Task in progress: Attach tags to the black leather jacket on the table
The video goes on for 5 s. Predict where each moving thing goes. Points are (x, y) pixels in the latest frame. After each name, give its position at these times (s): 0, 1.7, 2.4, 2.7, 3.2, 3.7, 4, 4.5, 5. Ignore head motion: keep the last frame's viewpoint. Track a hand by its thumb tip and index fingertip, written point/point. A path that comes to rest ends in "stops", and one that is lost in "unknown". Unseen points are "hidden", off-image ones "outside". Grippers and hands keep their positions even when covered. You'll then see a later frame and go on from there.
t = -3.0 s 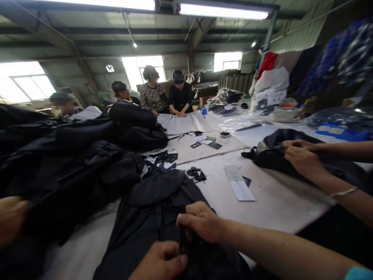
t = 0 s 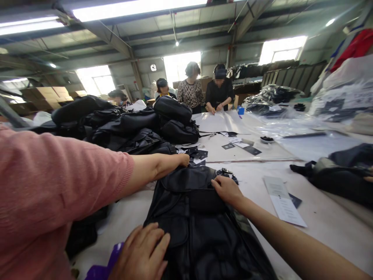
black leather jacket or backpack: (195, 226) (187, 199) (193, 207) (190, 199) (188, 197) (191, 192) (204, 194) stops
right hand: (214, 180)/(215, 187) (202, 203)/(200, 205) (193, 168)/(196, 163) (195, 176)/(195, 171) (197, 196)/(200, 200) (200, 191)/(202, 190) (217, 165)/(217, 167) (197, 172)/(195, 170) (198, 154)/(200, 157)

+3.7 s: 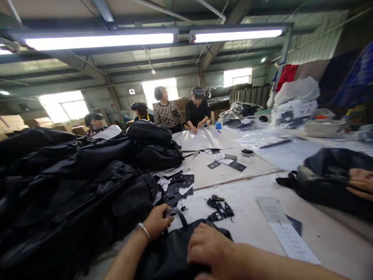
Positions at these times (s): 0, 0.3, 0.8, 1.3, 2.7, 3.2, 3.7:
black leather jacket or backpack: (178, 257) (196, 254) (196, 253) (198, 249) (199, 237) (197, 233) (196, 230)
gray paper hang tag with string: hidden hidden hidden (180, 196) (196, 188) hidden hidden
left hand: (173, 219)/(173, 217) (173, 227)/(172, 228) (173, 229)/(172, 231) (173, 230)/(172, 231) (172, 232)/(170, 234) unknown
right hand: (189, 260)/(192, 255) (207, 197)/(207, 199) (185, 211)/(182, 207) (183, 185)/(186, 189) (193, 163)/(189, 169) (178, 213)/(171, 212) (174, 215)/(166, 216)

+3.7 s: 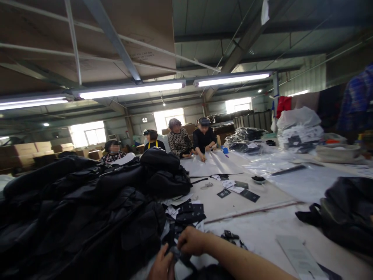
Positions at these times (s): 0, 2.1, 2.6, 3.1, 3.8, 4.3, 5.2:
black leather jacket or backpack: (210, 274) hidden hidden (212, 276) outside outside outside
gray paper hang tag with string: hidden (184, 265) (223, 259) (205, 239) (182, 263) (178, 268) (175, 242)
right hand: (185, 251)/(177, 252) (206, 258)/(204, 251) (217, 259)/(211, 253) (200, 235)/(195, 220) (175, 247)/(171, 248) (172, 253)/(174, 257) (179, 246)/(176, 247)

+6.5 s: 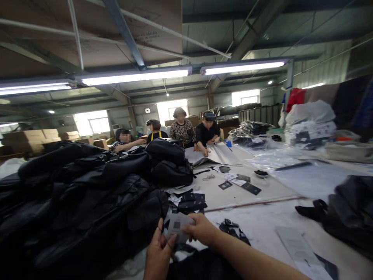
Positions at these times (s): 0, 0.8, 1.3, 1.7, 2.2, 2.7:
gray paper hang tag with string: (180, 227) (175, 225) (173, 230) (170, 225) (169, 226) (184, 192)
left hand: (177, 232)/(162, 220) (182, 237)/(175, 230) (174, 232)/(161, 215) (168, 235)/(164, 214) (166, 225)/(165, 227) (175, 226)/(174, 224)
right hand: (183, 228)/(183, 228) (180, 221)/(179, 221) (180, 227)/(181, 229) (171, 232)/(170, 233) (191, 220)/(185, 217) (188, 205)/(186, 206)

